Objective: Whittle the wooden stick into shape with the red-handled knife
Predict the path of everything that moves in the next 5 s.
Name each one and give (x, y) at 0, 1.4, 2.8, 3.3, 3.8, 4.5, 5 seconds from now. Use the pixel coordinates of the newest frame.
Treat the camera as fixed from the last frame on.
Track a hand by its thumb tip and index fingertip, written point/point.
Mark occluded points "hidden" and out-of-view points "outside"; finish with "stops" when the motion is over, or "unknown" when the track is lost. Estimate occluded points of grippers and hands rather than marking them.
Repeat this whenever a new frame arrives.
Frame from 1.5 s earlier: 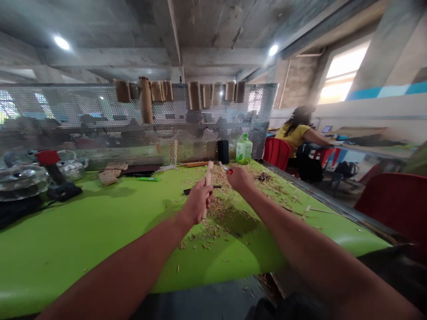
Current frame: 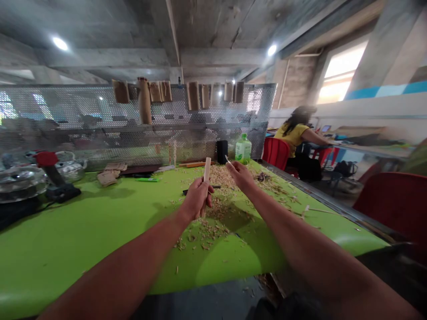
pale wooden stick: (206, 184) (190, 177) (208, 182) (207, 185) stops
red-handled utility knife: hidden (215, 183) (219, 180) (219, 177) (234, 167) (221, 174) (227, 174)
left hand: (212, 180)/(211, 183) (197, 170)/(195, 174) (215, 183)/(211, 185) (216, 184)/(210, 186) (219, 186)/(214, 189) (217, 188)/(214, 190) (213, 184)/(209, 188)

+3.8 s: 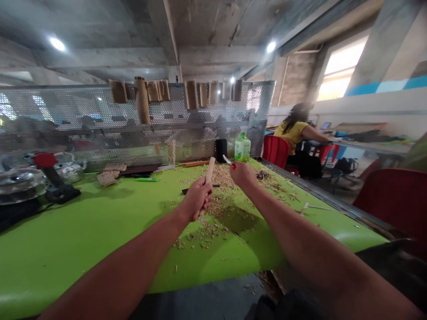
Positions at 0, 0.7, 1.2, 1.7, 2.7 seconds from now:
red-handled utility knife: (233, 165) (220, 173) (225, 173) (219, 177) hidden
right hand: (232, 169)/(230, 170) (221, 176)/(220, 178) (224, 174)/(222, 175) (220, 178)/(220, 180) unknown

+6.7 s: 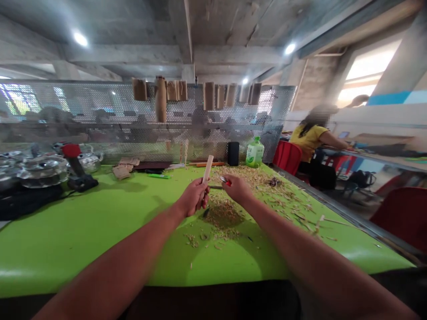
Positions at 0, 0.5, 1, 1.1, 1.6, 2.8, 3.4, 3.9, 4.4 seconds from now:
pale wooden stick: (205, 180) (209, 183) (212, 185) (212, 186) (211, 188) (229, 196) (211, 186) (214, 189) (246, 212)
red-handled utility knife: (228, 182) (222, 187) (223, 187) (223, 186) (238, 176) (243, 169) (222, 186) (225, 184) (258, 169)
left hand: (211, 184)/(210, 182) (217, 189)/(214, 189) (218, 190)/(215, 192) (218, 191)/(215, 192) (219, 194)/(215, 195) (232, 205)/(233, 203) (216, 190)/(215, 192) (219, 196)/(219, 198) (244, 217)/(241, 214)
right hand: (223, 183)/(222, 183) (221, 187)/(220, 190) (223, 185)/(222, 189) (222, 185)/(222, 188) (238, 178)/(235, 178) (247, 175)/(245, 177) (222, 186)/(221, 189) (225, 182)/(226, 185) (256, 176)/(255, 177)

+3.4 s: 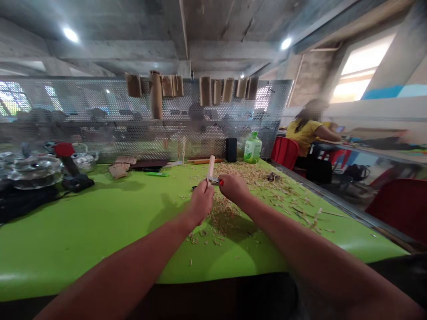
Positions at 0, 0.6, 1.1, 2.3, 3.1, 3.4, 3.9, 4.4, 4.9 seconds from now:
pale wooden stick: (209, 182) (213, 186) (245, 208) (213, 186) (239, 196) (215, 189) (213, 186) (214, 188) (215, 192)
red-handled utility knife: (220, 182) (223, 181) (256, 165) (241, 172) (244, 167) (241, 167) (228, 177) (228, 175) (236, 170)
left hand: (214, 186)/(214, 188) (217, 192)/(217, 194) (242, 213)/(240, 210) (218, 186)/(216, 194) (237, 204)/(239, 204) (220, 187)/(221, 194) (219, 189)/(218, 188) (219, 191)/(216, 196) (222, 192)/(221, 192)
right hand: (221, 183)/(219, 186) (224, 178)/(224, 181) (254, 172)/(253, 172) (238, 173)/(237, 174) (246, 171)/(243, 172) (242, 170)/(240, 171) (228, 177)/(226, 179) (227, 176)/(226, 177) (236, 172)/(233, 172)

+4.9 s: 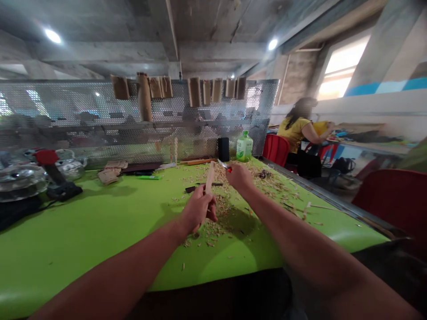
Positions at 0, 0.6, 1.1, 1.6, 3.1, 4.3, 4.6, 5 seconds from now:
pale wooden stick: (207, 193) (209, 192) (224, 202) (206, 185) (179, 174) (198, 189) (200, 191) (200, 194)
red-handled utility knife: (228, 170) (222, 174) (243, 167) (237, 174) (204, 185) (225, 172) (217, 179) (219, 177)
left hand: (214, 193)/(213, 192) (216, 196)/(216, 195) (224, 205)/(226, 199) (213, 187)/(212, 185) (193, 172)/(190, 172) (203, 184)/(206, 183) (207, 188)/(207, 189) (208, 189)/(207, 192)
right hand: (229, 172)/(226, 172) (224, 174)/(222, 176) (243, 172)/(242, 173) (230, 166)/(233, 169) (204, 189)/(199, 184) (216, 173)/(217, 173) (214, 180)/(218, 185) (220, 178)/(221, 181)

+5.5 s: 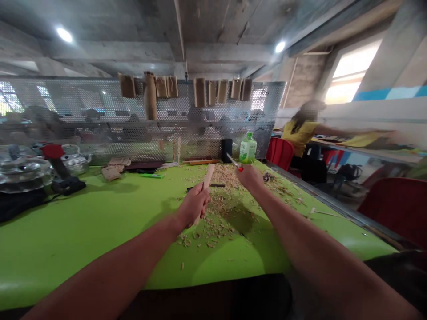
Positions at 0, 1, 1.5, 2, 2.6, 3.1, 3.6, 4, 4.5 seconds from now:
pale wooden stick: (204, 191) (200, 198) (201, 200) (199, 199) (210, 202) (200, 195) (210, 200) (201, 193) (203, 199)
red-handled utility knife: (240, 168) (219, 179) (220, 178) (220, 176) (238, 168) (216, 182) (240, 169) (219, 181) (224, 175)
right hand: (237, 168)/(238, 172) (218, 180)/(219, 183) (220, 178)/(220, 180) (219, 178)/(220, 180) (238, 173)/(239, 176) (215, 182)/(216, 185) (240, 172)/(240, 175) (216, 181)/(218, 183) (228, 174)/(228, 176)

